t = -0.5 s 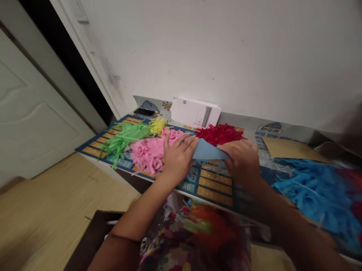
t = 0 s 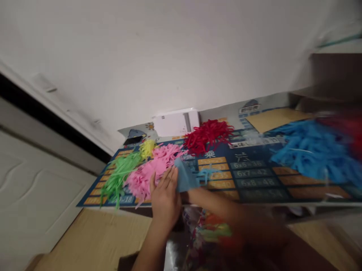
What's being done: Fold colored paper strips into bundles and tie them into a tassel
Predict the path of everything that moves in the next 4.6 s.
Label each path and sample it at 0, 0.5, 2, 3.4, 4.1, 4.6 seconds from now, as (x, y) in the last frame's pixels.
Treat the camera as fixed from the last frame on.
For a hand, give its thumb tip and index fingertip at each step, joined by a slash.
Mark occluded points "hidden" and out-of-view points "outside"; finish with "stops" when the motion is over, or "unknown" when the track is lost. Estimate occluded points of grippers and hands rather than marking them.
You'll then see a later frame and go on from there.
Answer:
blue fringed paper sheet: (186, 176) (237, 185) (229, 180) (228, 174) stops
left hand: (172, 191)/(180, 169) (217, 190)/(221, 183) (217, 175)/(213, 180) (217, 178)/(219, 178) (216, 173)/(212, 178) (216, 173)/(218, 172)

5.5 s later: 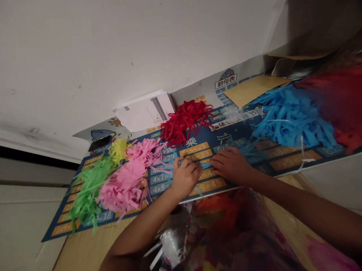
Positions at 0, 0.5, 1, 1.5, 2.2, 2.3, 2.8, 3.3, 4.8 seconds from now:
blue fringed paper sheet: (206, 166) (212, 168) (212, 169) (212, 168) (211, 168) (210, 167) (212, 165) (215, 199) (208, 220)
left hand: (201, 169)/(201, 169) (201, 173)/(200, 174) (201, 169)/(199, 172) (208, 174)/(206, 172) (200, 169)/(200, 170) (199, 168)/(199, 170) (209, 168)/(208, 167) (215, 202)/(223, 198) (209, 185)/(213, 190)
right hand: (215, 165)/(212, 165) (224, 165)/(226, 168) (224, 163)/(228, 166) (218, 166)/(220, 169) (222, 162)/(224, 164) (221, 162)/(224, 163) (215, 163)/(217, 167) (223, 202)/(224, 204) (225, 164)/(224, 164)

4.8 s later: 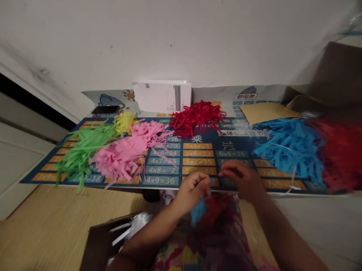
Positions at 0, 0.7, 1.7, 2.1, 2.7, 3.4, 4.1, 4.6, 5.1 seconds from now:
blue fringed paper sheet: (199, 207) (205, 192) (218, 189) (219, 185) (203, 195) (202, 206) (202, 215) (202, 200) (202, 201)
white string: (294, 177) (294, 177) (294, 177) (294, 177) (293, 176) (216, 179) (223, 183) (211, 179) (212, 181)
left hand: (210, 178)/(209, 184) (215, 191)/(215, 184) (215, 189)/(221, 191) (216, 184)/(222, 186) (216, 185)/(210, 188) (215, 184)/(209, 185) (220, 195)/(216, 196) (205, 177)/(200, 176) (207, 180)/(202, 178)
right hand: (226, 166)/(223, 166) (217, 190)/(218, 187) (222, 189)/(222, 187) (222, 185)/(221, 184) (279, 142)/(280, 145) (222, 183)/(219, 186) (228, 173)/(225, 177) (217, 183)/(215, 186) (219, 186)/(217, 189)

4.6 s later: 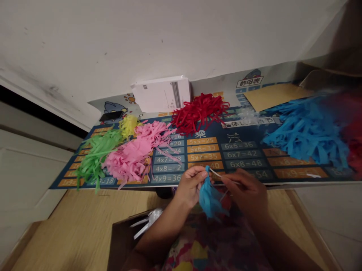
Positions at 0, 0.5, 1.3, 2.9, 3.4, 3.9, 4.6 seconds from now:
blue fringed paper sheet: (209, 195) (209, 196) (211, 198) (218, 192) (209, 199) (201, 205) (201, 205)
red fringed paper sheet: (200, 111) (200, 111) (200, 111) (200, 111) (200, 111) (200, 111) (205, 101)
white string: (216, 174) (218, 176) (222, 187) (229, 211) (256, 190) (284, 169) (284, 169)
left hand: (209, 173)/(205, 171) (211, 175)/(206, 173) (219, 182)/(213, 181) (227, 194)/(227, 189) unknown
right hand: (222, 178)/(220, 181) (224, 180)/(223, 183) (223, 179)/(221, 182) (229, 180)/(229, 183) unknown

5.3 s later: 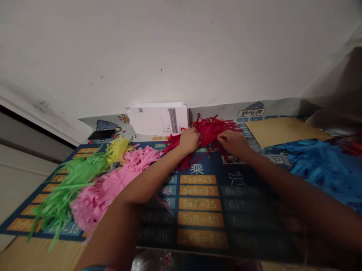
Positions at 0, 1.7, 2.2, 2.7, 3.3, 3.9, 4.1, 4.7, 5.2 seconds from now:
red fringed paper sheet: (208, 133) (220, 234) (213, 224) (220, 224) (212, 222) (210, 212) (209, 212) (214, 217) (210, 211)
left hand: (200, 142)/(199, 139) (187, 243)/(193, 240) (199, 233)/(204, 230) (217, 262)/(226, 230) (207, 246)/(215, 233) (198, 204)/(195, 200) (198, 204)/(195, 200) (201, 224)/(200, 218) (197, 216)/(202, 210)

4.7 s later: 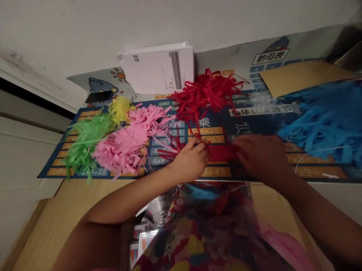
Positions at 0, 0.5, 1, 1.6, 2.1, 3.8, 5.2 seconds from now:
red fringed paper sheet: (219, 154) (214, 150) (215, 148) (214, 148) (213, 149) (206, 147) (215, 151)
left hand: (207, 161)/(206, 158) (203, 156)/(207, 152) (206, 153)/(206, 152) (203, 154)/(204, 153) (203, 148)/(198, 151) (191, 159)/(198, 142) (201, 150)/(196, 154)
right hand: (236, 150)/(230, 147) (228, 154)/(223, 153) (226, 154)/(224, 147) (226, 150)/(226, 151) (223, 147)/(228, 149) (220, 148)/(217, 154) (230, 150)/(233, 152)

